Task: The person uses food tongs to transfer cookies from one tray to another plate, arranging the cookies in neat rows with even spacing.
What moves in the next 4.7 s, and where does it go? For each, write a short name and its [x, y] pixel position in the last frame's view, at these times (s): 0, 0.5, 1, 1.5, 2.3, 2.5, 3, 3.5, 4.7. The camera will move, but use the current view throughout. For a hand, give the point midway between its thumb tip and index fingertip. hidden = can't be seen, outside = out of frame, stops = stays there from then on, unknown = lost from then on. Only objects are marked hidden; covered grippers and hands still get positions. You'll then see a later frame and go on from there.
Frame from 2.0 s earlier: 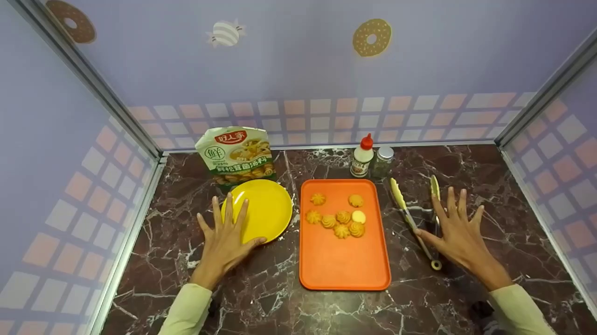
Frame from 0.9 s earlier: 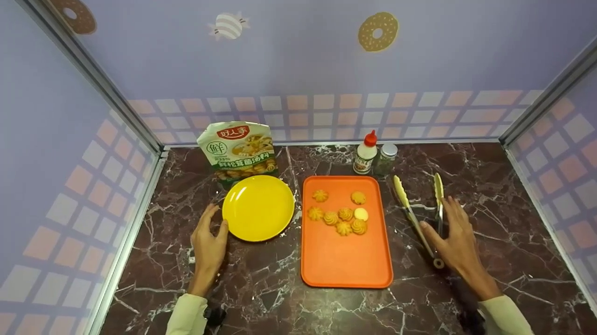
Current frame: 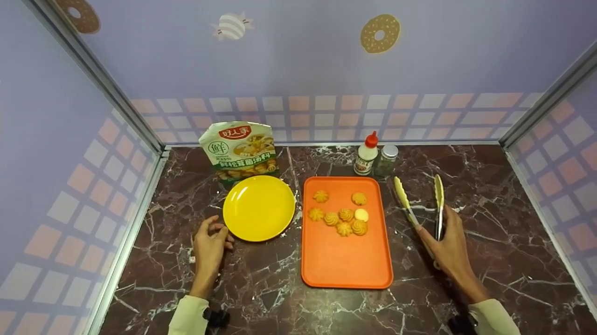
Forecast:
right hand: [428, 212] [427, 215] [423, 217] [422, 217] [423, 223] [423, 224] [422, 223] [426, 219] [435, 216]

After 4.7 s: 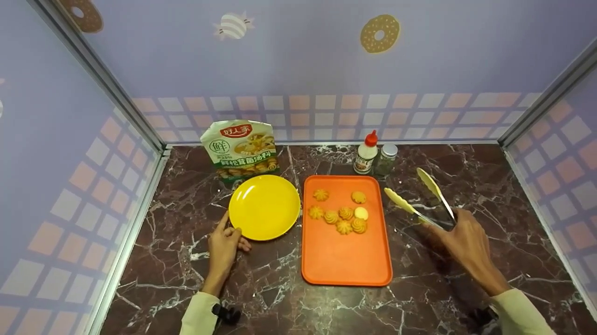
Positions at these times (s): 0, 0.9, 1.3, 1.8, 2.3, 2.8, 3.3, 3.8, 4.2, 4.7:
metal tongs with yellow tips: [428, 206] [427, 203] [422, 203] [419, 205] [415, 206] [408, 206] [407, 207] [405, 208] [402, 208] [398, 205]
right hand: [434, 214] [432, 209] [428, 207] [426, 211] [422, 212] [417, 211] [418, 211] [415, 214] stops

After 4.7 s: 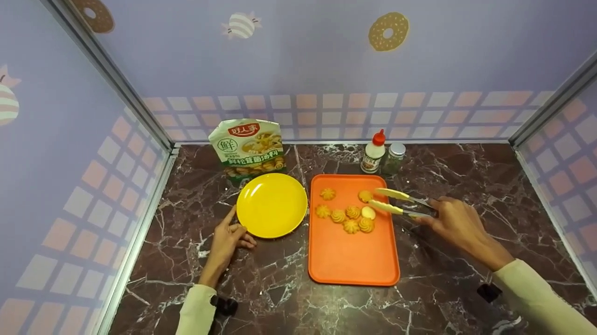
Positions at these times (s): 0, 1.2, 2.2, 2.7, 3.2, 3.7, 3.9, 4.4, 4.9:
metal tongs with yellow tips: [406, 205] [401, 203] [396, 203] [392, 202] [385, 200] [380, 199] [379, 199] [372, 198] [366, 197]
right hand: [420, 215] [416, 213] [412, 211] [406, 209] [400, 207] [394, 203] [391, 202] [384, 199] [377, 198]

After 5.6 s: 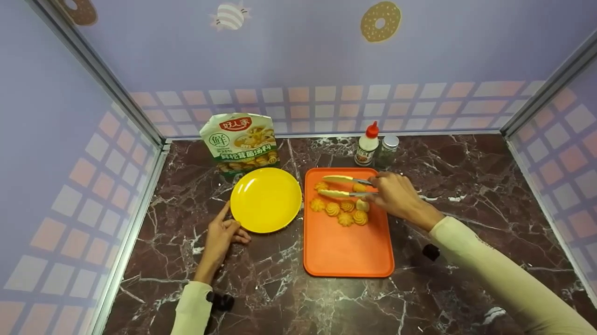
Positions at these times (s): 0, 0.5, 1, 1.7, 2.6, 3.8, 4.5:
metal tongs with yellow tips: [353, 188] [350, 187] [348, 188] [347, 189] [344, 188] [332, 185] [319, 186]
star-shaped butter cookie: [322, 187] [322, 187] [322, 187] [322, 185] [318, 185] [302, 182] [291, 183]
right hand: [364, 189] [361, 189] [361, 191] [361, 194] [357, 192] [344, 191] [330, 189]

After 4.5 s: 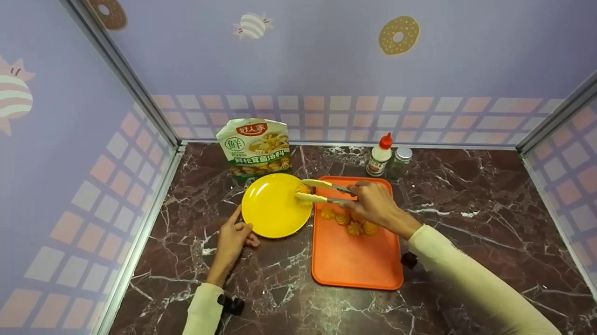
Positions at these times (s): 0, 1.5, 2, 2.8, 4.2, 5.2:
metal tongs with yellow tips: [330, 194] [307, 192] [299, 196] [293, 196] [326, 195] [353, 198]
star-shaped butter cookie: [302, 190] [281, 189] [273, 193] [268, 194] stops
right hand: [342, 197] [315, 194] [307, 197] [302, 197] [335, 197] [366, 203]

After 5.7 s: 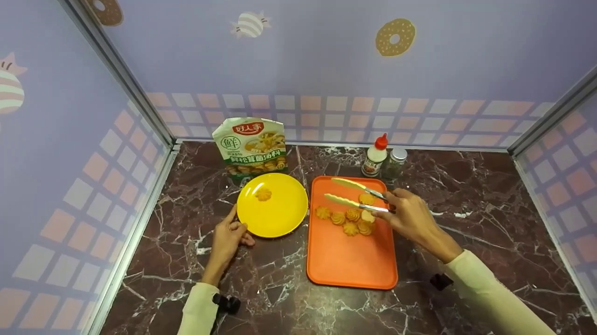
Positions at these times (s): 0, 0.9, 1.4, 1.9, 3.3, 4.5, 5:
metal tongs with yellow tips: [363, 198] [385, 204] [391, 204] [393, 204] stops
right hand: [375, 205] [395, 208] [402, 209] [406, 212] stops

